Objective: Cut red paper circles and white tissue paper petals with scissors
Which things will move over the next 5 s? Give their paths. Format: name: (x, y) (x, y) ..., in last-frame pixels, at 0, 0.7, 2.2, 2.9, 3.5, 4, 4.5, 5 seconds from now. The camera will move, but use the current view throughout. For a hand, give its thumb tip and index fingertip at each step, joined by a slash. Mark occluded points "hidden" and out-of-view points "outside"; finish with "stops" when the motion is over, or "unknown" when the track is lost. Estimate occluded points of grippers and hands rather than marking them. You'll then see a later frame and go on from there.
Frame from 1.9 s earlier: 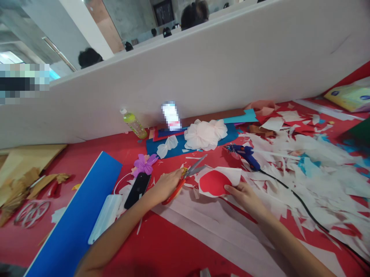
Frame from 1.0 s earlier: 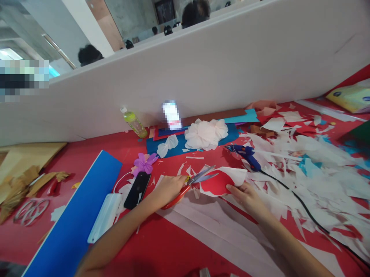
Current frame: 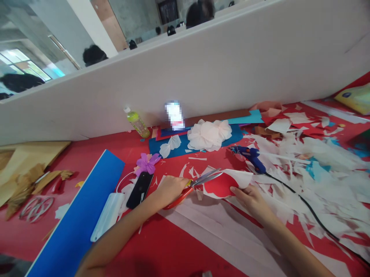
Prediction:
scissors with red and yellow handles: (194, 184) (193, 183) (197, 181) (198, 182) (197, 182) (196, 179) (186, 176) (185, 177)
left hand: (185, 191)/(184, 188) (184, 187)/(183, 187) (192, 189)/(191, 182) (190, 186)/(190, 185) (189, 183)/(188, 185) (190, 184)/(187, 185) (184, 182)/(179, 178) (213, 184)/(211, 188)

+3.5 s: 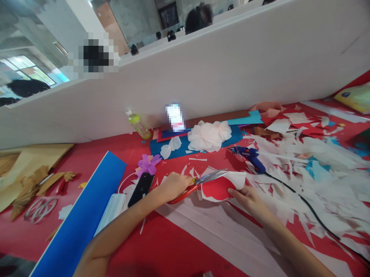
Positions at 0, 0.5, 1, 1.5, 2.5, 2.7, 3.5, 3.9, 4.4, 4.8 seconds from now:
scissors with red and yellow handles: (197, 182) (196, 179) (187, 176) stops
red paper shape with white tissue backing: (219, 188) (220, 185) (219, 185) (217, 190) (223, 179) (224, 179) (224, 180) (224, 181) stops
left hand: (189, 184)/(189, 185) (191, 184)/(187, 185) (185, 183)/(180, 178) (213, 184)/(211, 188) unknown
right hand: (227, 189)/(240, 199) (227, 187)/(240, 198) (226, 188)/(241, 198) (224, 192)/(234, 203) (228, 185)/(231, 191) (228, 184)/(232, 192) (228, 185)/(235, 193) stops

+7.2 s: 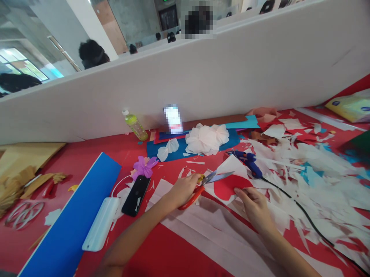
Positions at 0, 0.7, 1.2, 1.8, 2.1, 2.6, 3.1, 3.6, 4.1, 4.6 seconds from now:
scissors with red and yellow handles: (203, 182) (201, 182) (197, 183) (198, 183) (198, 184) (196, 185) (197, 186) stops
red paper shape with white tissue backing: (230, 185) (229, 185) (227, 186) (223, 189) (223, 190) (221, 192) (220, 194) (220, 195) (217, 199) (217, 199)
left hand: (199, 190)/(204, 179) (196, 187)/(199, 183) (193, 186)/(194, 183) (193, 188)/(196, 183) (192, 187)/(194, 184) (193, 188)/(194, 186) (194, 189)/(195, 187) (191, 188)/(189, 191) (193, 188)/(194, 189) (191, 190)/(194, 190)
right hand: (234, 188)/(241, 200) (234, 188)/(241, 200) (232, 190)/(240, 201) (230, 191)/(240, 203) (229, 191)/(240, 203) (227, 193)/(237, 204) (226, 193)/(234, 204) (226, 194)/(234, 204) (224, 195)/(230, 205) (224, 195)/(231, 205)

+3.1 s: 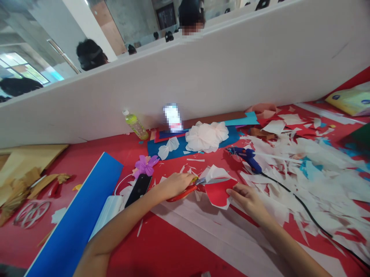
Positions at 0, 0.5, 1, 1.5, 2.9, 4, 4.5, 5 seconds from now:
red paper shape with white tissue backing: (220, 189) (220, 190) (217, 194) (217, 194) (216, 197) (216, 197) (218, 193) (225, 187)
left hand: (194, 185)/(196, 183) (191, 184)/(189, 188) (193, 184)/(194, 186) (192, 186)/(194, 186) (188, 192)/(193, 187) (188, 188)/(185, 193) (184, 188)/(189, 183) (192, 191)/(195, 185)

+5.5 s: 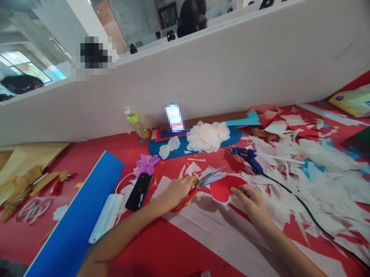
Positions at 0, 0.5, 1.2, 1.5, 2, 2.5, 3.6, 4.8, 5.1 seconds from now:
red paper shape with white tissue backing: (225, 187) (225, 187) (223, 188) (221, 190) (221, 191) (221, 192) (220, 193) stops
left hand: (194, 190)/(195, 185) (192, 190)/(192, 186) (189, 185)/(192, 177) (192, 187)/(193, 183) (191, 189)/(194, 185) (189, 189)/(191, 188) (187, 187)/(187, 189) (186, 188)/(185, 189) (185, 187)/(183, 190)

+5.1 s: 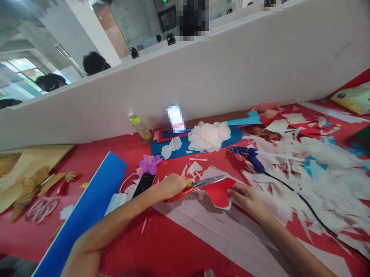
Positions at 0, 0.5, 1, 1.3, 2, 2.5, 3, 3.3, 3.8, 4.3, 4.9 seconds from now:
scissors with red and yellow handles: (194, 185) (191, 177) (199, 185) (199, 185) (198, 185) (193, 176) (196, 185) (197, 187) (196, 186) (195, 183) (191, 172)
red paper shape with white tissue backing: (220, 192) (219, 193) (218, 195) (218, 197) (218, 198) (218, 199) (218, 201) stops
left hand: (187, 186)/(185, 189) (186, 179)/(190, 177) (189, 193)/(194, 186) (189, 193)/(194, 187) (191, 188)/(190, 190) (187, 178)/(186, 181) (190, 188)/(188, 189) (190, 187)/(189, 189) (188, 186)/(187, 189) (190, 181)/(185, 183) (206, 185)/(207, 181)
right hand: (226, 189)/(234, 198) (226, 189)/(235, 199) (224, 192)/(231, 201) (224, 192)/(229, 200) (225, 194)/(229, 201) (225, 196)/(226, 203) (225, 197)/(230, 205) (226, 198)/(229, 205) (226, 198)/(227, 204) (225, 199)/(224, 204) (224, 199)/(222, 204)

